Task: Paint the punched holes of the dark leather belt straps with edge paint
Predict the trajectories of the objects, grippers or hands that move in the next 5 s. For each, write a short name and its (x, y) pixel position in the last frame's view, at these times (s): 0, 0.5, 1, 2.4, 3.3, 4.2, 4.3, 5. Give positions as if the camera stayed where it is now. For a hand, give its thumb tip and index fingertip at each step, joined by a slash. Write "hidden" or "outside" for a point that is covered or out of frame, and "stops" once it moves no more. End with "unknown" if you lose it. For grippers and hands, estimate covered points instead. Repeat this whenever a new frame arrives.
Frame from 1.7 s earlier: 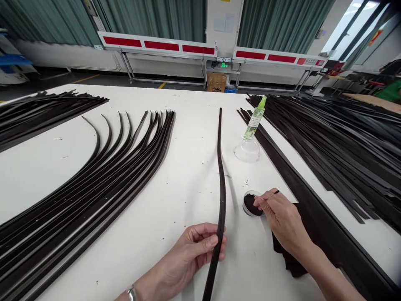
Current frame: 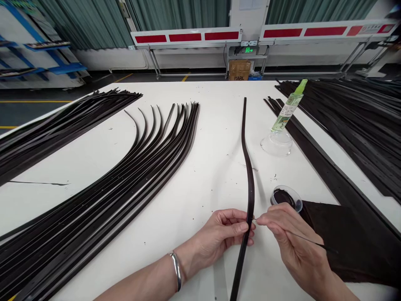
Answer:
thin metal paint applicator: (294, 235) (294, 234) (286, 237) (300, 192) (323, 194) (327, 191) (324, 193) (300, 228)
right hand: (273, 227)/(262, 227) (272, 228)/(258, 226) (260, 214)/(258, 214) (292, 193)/(287, 201) (303, 195)/(293, 204) (320, 188)/(301, 194) (318, 191)/(299, 199) (281, 225)/(268, 228)

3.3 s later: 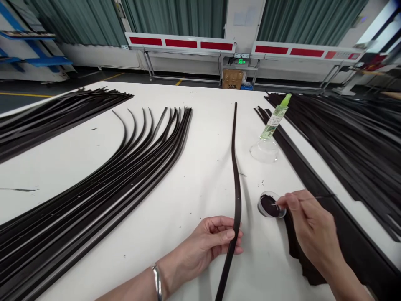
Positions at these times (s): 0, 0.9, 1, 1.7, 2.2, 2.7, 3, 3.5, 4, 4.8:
thin metal paint applicator: (304, 201) (307, 198) (305, 200) (283, 235) (280, 241) (280, 244) (281, 237) (271, 230) (308, 204) (288, 201)
left hand: (235, 234)/(234, 226) (234, 231)/(235, 226) (234, 231)/(235, 226) (237, 235)/(239, 228) (238, 235)/(239, 229) (238, 235)/(239, 229) (237, 232)/(239, 228) (237, 238)/(244, 231) (239, 240)/(241, 232) (238, 236)/(239, 230)
right hand: (287, 202)/(278, 210) (302, 195)/(286, 201) (299, 198)/(284, 205) (266, 232)/(254, 235) (260, 234)/(248, 237) (258, 236)/(247, 236) (267, 233)/(253, 229) (246, 210)/(246, 213) (290, 199)/(278, 194) (278, 199)/(276, 211)

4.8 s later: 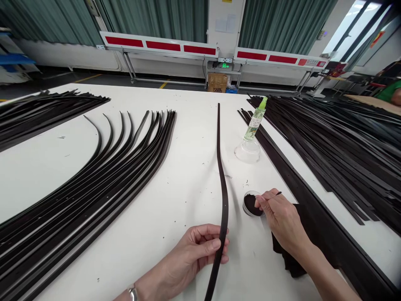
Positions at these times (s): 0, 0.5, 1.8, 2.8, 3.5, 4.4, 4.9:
dark leather belt strap: (224, 184) (222, 185) (222, 189) (222, 187) (223, 187) (197, 217) (181, 236)
thin metal paint applicator: (268, 200) (277, 204) (260, 243) (263, 205) (258, 207) (219, 150) (210, 148)
left hand: (222, 241)/(223, 235) (220, 242)/(223, 233) (222, 245)/(224, 235) (224, 251)/(225, 242) (225, 252)/(227, 243) unknown
right hand: (259, 199)/(259, 211) (275, 202)/(263, 213) (242, 241)/(229, 245) (252, 205)/(244, 217) (244, 208)/(236, 215) (204, 145)/(208, 144) (196, 145)/(199, 148)

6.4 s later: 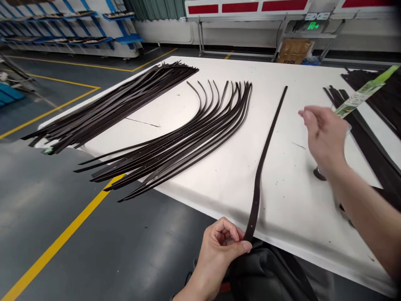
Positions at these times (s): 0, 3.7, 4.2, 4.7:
dark leather belt strap: (259, 169) (221, 147) (215, 147) (215, 147)
left hand: (253, 245)/(236, 244) (149, 196)/(152, 194) unknown
right hand: (308, 120)/(304, 117) (241, 125)/(245, 126) (270, 151)/(265, 150) (395, 194)/outside

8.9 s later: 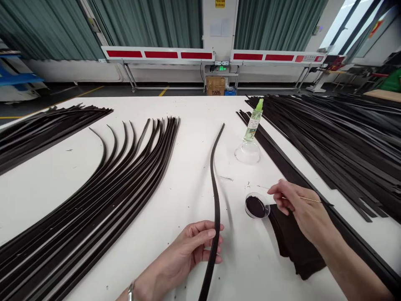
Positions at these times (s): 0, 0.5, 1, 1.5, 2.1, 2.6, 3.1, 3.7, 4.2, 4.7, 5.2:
dark leather belt strap: (217, 203) (218, 198) (218, 198) (219, 200) (217, 205) (218, 205) (219, 206) (219, 206) (219, 206) (222, 213) (221, 200)
thin metal paint applicator: (301, 198) (273, 198) (267, 202) (281, 199) (265, 208) (255, 235) (255, 235) (253, 242) (260, 237) (247, 207) (285, 195)
left hand: (216, 230)/(222, 230) (215, 231)/(219, 228) (219, 231)/(224, 229) (220, 234)/(225, 228) (219, 239)/(225, 230) (219, 240)/(226, 229) (219, 240)/(226, 229) (219, 238)/(226, 229) (219, 238)/(226, 227) (219, 248)/(229, 237) (219, 236)/(224, 232)
right hand: (283, 186)/(268, 193) (265, 200)/(260, 208) (260, 202)/(259, 211) (274, 198)/(267, 205) (263, 208)/(252, 216) (248, 237)/(234, 238) (245, 238)/(232, 240) (240, 242)/(228, 243) (248, 237)/(233, 233) (224, 199)/(228, 202) (270, 198)/(263, 202)

